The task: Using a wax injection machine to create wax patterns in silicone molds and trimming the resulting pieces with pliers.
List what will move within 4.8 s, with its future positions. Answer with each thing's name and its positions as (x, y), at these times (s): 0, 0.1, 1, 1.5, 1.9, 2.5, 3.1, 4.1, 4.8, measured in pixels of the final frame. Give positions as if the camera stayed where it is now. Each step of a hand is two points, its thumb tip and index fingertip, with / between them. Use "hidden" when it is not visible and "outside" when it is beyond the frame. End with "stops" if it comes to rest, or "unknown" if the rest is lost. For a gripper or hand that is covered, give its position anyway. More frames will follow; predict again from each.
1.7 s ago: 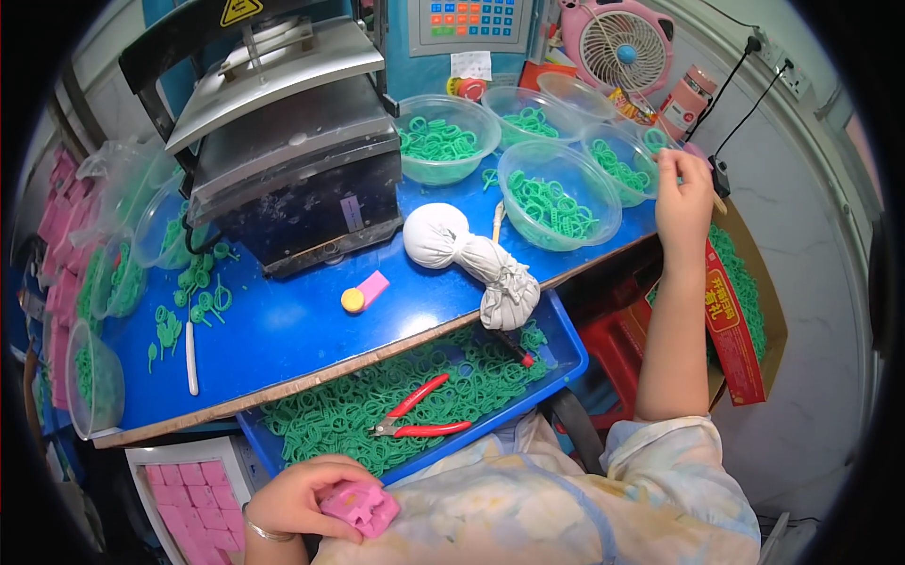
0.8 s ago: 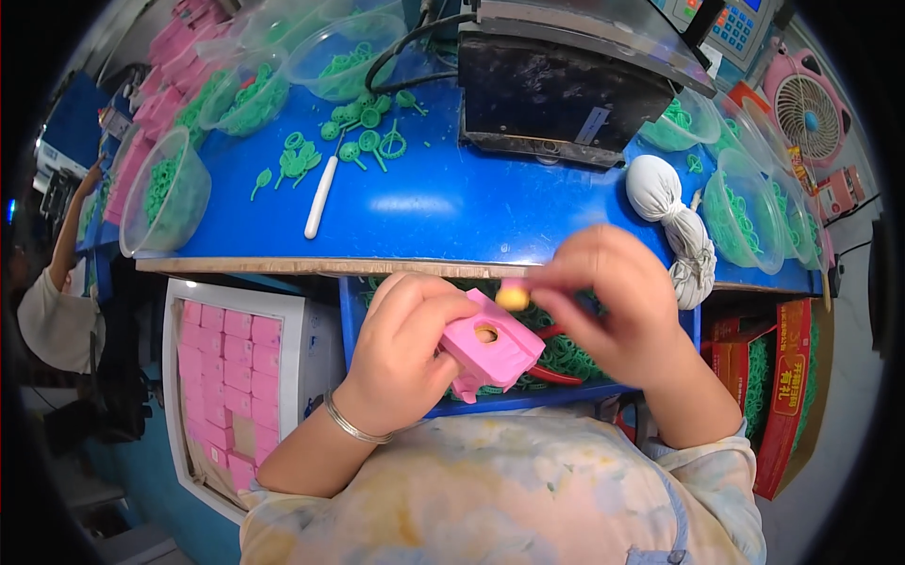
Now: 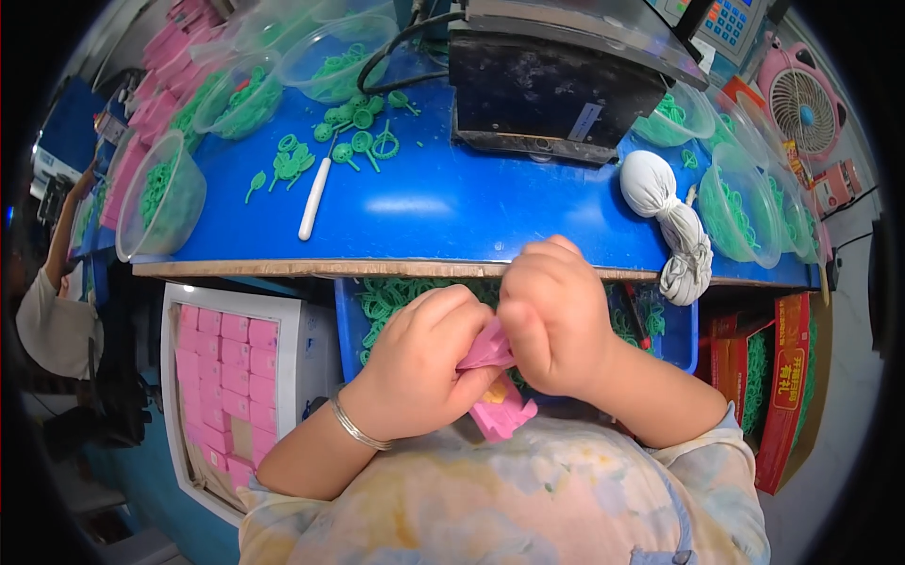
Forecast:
pink silicone mold: (495, 379) (496, 381) (486, 355) (497, 352) (493, 336) (497, 359) (444, 238) (553, 259) (635, 50)
pink silicone mold: outside outside outside outside outside outside outside hidden (446, 261)
clear plastic plate: (569, 20) (569, 20) (569, 20) (569, 20) (569, 20) (569, 20) (569, 20) (584, 261) (626, 225)
left hand: (498, 361)/(486, 330) (493, 368)/(486, 338) (498, 356)/(488, 312) (494, 350)/(487, 308) (497, 334)/(514, 278) (514, 425)/(526, 305) (420, 308)/(432, 199) (557, 340)/(562, 222) (484, 257)/(440, 181)
right hand: (477, 322)/(509, 308) (488, 284)/(501, 318) (507, 346)/(498, 304) (512, 353)/(501, 328) (518, 337)/(542, 289) (517, 372)/(548, 307) (692, 57)/(613, 74) (609, 362)/(568, 295) (754, 343)/(649, 236)

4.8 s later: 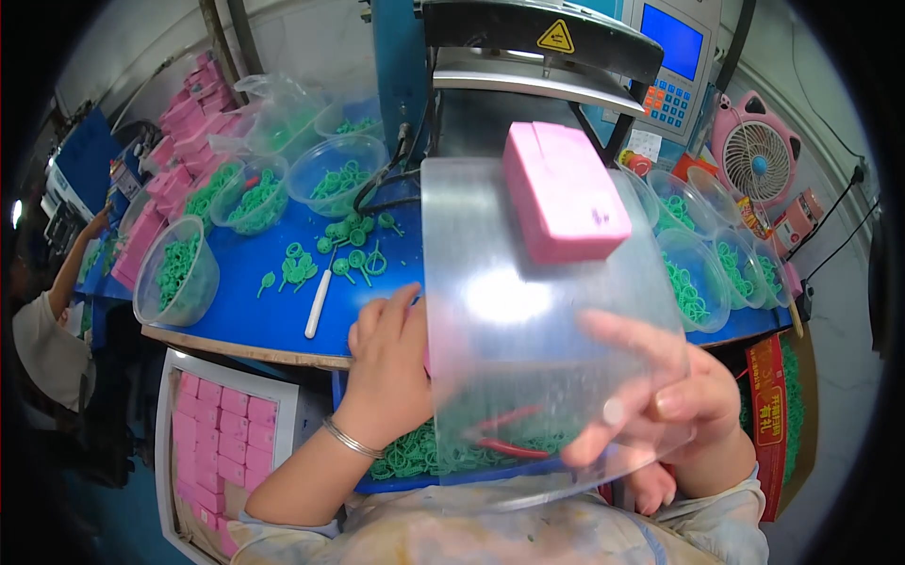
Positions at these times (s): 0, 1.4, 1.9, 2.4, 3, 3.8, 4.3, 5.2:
pink silicone mold: (427, 359) (217, 498) (207, 494) (207, 494) hidden hidden hidden hidden
pink silicone mold: hidden hidden (240, 528) (234, 527) (439, 407) (413, 394) (428, 436) (474, 409)
pink and yellow mold insert: hidden hidden hidden hidden hidden (492, 336) (510, 323) (508, 326)
clear plastic plate: (549, 332) hidden hidden hidden (525, 163) (525, 163) (525, 163) hidden
left hand: (458, 355)/(423, 294) (237, 499)/(209, 487) (230, 525)/(224, 517) (227, 528)/(217, 521) (458, 419)/(460, 372) (371, 387)/(392, 348) (405, 455)/(420, 397) (489, 473)/(439, 347)

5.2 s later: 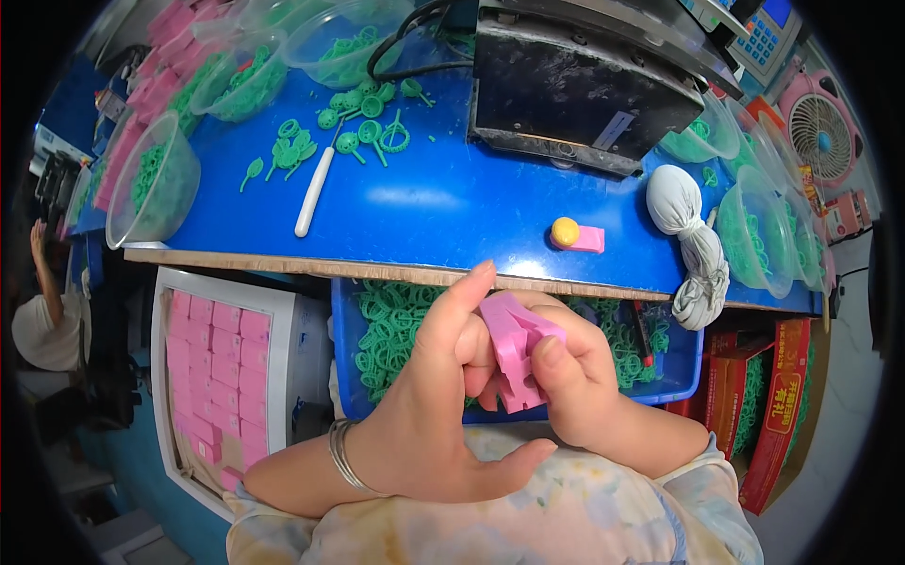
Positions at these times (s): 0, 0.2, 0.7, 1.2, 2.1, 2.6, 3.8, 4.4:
pink silicone mold: (518, 350) (510, 351) (515, 346) (408, 335) (425, 356) (374, 306) (423, 409) (416, 402)
red-handled cutting pliers: (526, 362) (526, 362) (526, 362) (526, 362) (526, 362) (526, 362) (551, 362) (502, 423)
green wax ring pattern: hidden hidden (498, 346) (401, 311) (448, 344) (491, 342) (444, 339) (443, 344)
left hand: (524, 433)/(481, 259) (527, 412)/(474, 258) (483, 376)/(460, 299) (279, 260)/(425, 286) (312, 297)/(462, 296) (436, 331)/(365, 259) (436, 359)/(436, 349) (445, 362)/(438, 361)
right hand: (523, 345)/(489, 357) (541, 341)/(488, 344) (612, 320)/(509, 297) (474, 421)/(499, 297) (469, 376)/(483, 305) (482, 358)/(496, 332) (553, 374)/(560, 380) (515, 424)/(490, 448)

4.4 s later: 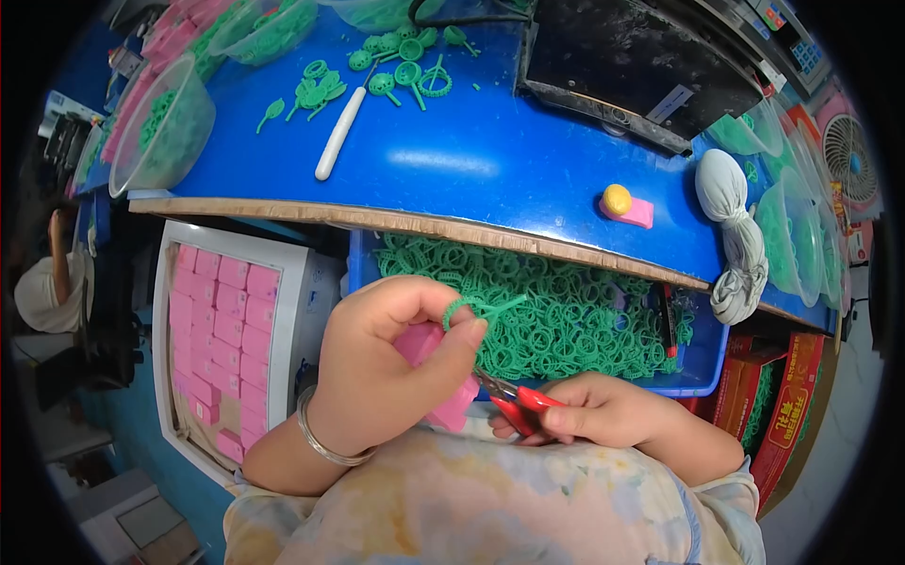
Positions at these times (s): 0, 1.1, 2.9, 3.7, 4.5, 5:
pink silicone mold: (438, 374) (460, 400) (409, 424) (483, 336) (507, 370) (529, 430)
pink and yellow mold insert: (626, 206) (626, 206) (626, 206) (608, 219) (514, 344) hidden
red-handled cutting pliers: (520, 403) (564, 361) (563, 342) (563, 342) hidden hidden
green wax ring pattern: (474, 311) (510, 354) (855, 258) hidden hidden hidden
left hand: (474, 331)/(466, 329) (503, 369)/(497, 352) (409, 430)/(443, 403) (484, 336)/(481, 289) (499, 355)/(506, 318) (517, 435)/(522, 391)
right hand: (539, 406)/(507, 428) (534, 383)/(560, 359) (862, 279)/(851, 273) (611, 236)/(622, 214) (492, 384)/(545, 339) (552, 337)/(557, 388)

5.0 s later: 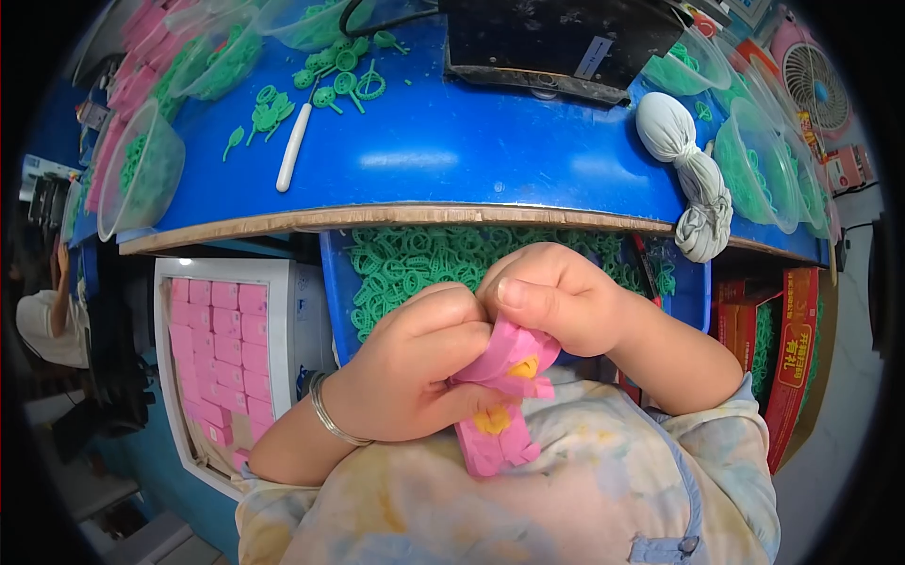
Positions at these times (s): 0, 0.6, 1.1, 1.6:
pink silicone mold: (502, 391) (493, 372) (470, 326) (491, 324)
left hand: (498, 401)/(494, 357) (481, 368)/(487, 326) (474, 326)/(455, 252) (459, 352)/(468, 334)
right hand: (498, 293)/(521, 346) (480, 269)/(513, 320) (488, 328)/(467, 243) (504, 321)/(488, 272)

